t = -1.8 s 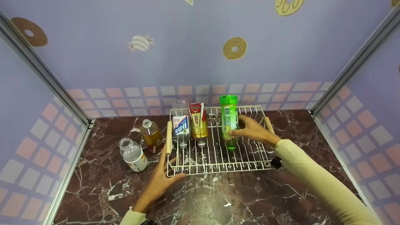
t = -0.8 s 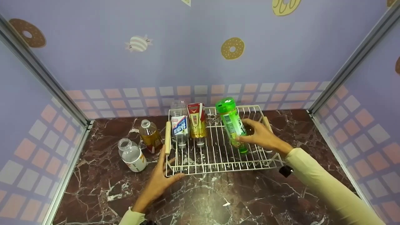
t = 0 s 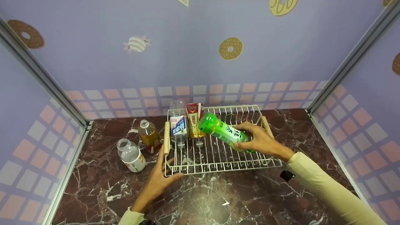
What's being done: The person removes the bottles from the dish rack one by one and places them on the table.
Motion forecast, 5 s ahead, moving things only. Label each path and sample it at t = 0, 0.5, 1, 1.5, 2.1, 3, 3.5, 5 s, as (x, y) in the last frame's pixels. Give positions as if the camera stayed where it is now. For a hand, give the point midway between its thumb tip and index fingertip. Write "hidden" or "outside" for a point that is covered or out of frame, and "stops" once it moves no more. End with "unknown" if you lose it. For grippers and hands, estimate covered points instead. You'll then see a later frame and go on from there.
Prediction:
green plastic tea bottle: (225, 132) (224, 135) (223, 139) (221, 142) (219, 147) (218, 150) (215, 153) (216, 159)
left hand: (171, 156) (171, 156) (171, 156) (171, 156) (171, 156) (169, 153) (176, 150) (206, 157)
right hand: (231, 135) (230, 138) (229, 141) (228, 143) (226, 146) (225, 149) (223, 151) (220, 158)

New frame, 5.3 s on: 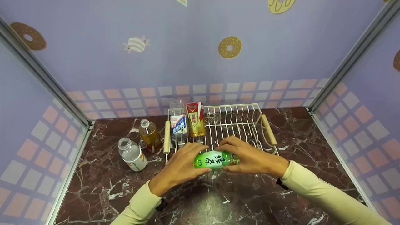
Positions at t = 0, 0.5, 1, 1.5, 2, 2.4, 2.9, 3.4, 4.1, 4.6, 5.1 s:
green plastic tea bottle: (215, 159) (215, 160) (214, 159) (208, 158) (201, 155) (194, 154) (176, 149) (156, 153) (148, 162) (146, 170) (153, 180)
left hand: (207, 156) (209, 158) (209, 160) (201, 159) (194, 157) (187, 154) (171, 151) (153, 155) (148, 163) (146, 170) (152, 179)
right hand: (218, 158) (217, 158) (215, 158) (218, 150) (220, 149) stops

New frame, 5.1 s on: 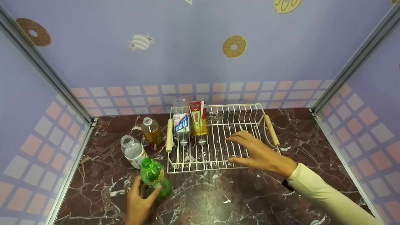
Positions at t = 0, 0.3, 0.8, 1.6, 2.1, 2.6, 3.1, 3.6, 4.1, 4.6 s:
green plastic tea bottle: (155, 178) (163, 183) (181, 188) (205, 187) (218, 184) (226, 185) stops
left hand: (153, 177) (162, 182) (181, 187) (204, 185) (218, 181) (225, 184) (223, 184) (205, 182) (188, 180) (173, 172)

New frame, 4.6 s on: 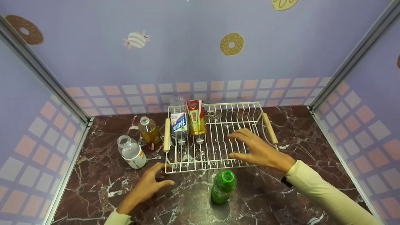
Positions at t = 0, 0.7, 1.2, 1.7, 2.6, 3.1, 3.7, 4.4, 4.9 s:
left hand: (171, 172) (169, 152) (173, 152) (174, 151) unknown
right hand: (227, 144) (223, 138) (218, 130) (214, 125) (208, 121) (202, 119) (197, 123) (193, 122) (202, 120)

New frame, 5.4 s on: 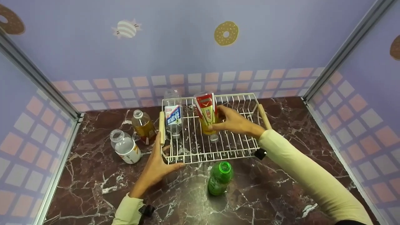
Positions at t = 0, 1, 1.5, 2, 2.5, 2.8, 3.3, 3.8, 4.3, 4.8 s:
red and yellow label bottle: (208, 115) (220, 119) (220, 125) (221, 127) (218, 130) (217, 132) (212, 136) (208, 140) (207, 142) (205, 144)
left hand: (169, 145) (169, 145) (169, 145) (168, 145) (169, 143) (174, 140) (189, 137) (199, 138) (203, 141) (204, 144)
right hand: (208, 118) (225, 122) (226, 125) (226, 126) (225, 128) (223, 129) (218, 132) (214, 136) (210, 140) (205, 143)

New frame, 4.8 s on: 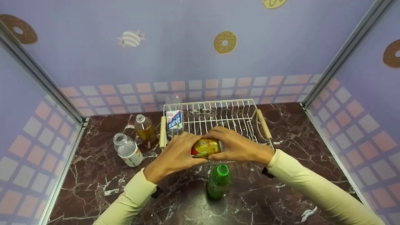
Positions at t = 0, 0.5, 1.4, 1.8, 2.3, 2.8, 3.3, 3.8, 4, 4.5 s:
red and yellow label bottle: (204, 148) (200, 149) (166, 143) (148, 146) (141, 160) (135, 168) stops
left hand: (203, 148) (201, 149) (167, 142) (150, 146) (140, 157) (132, 164) (131, 167) (130, 166) (126, 164) (125, 152)
right hand: (204, 146) (202, 147) (209, 141) (213, 141) (214, 142) (215, 142) (216, 141) (222, 141) (227, 140) (230, 140)

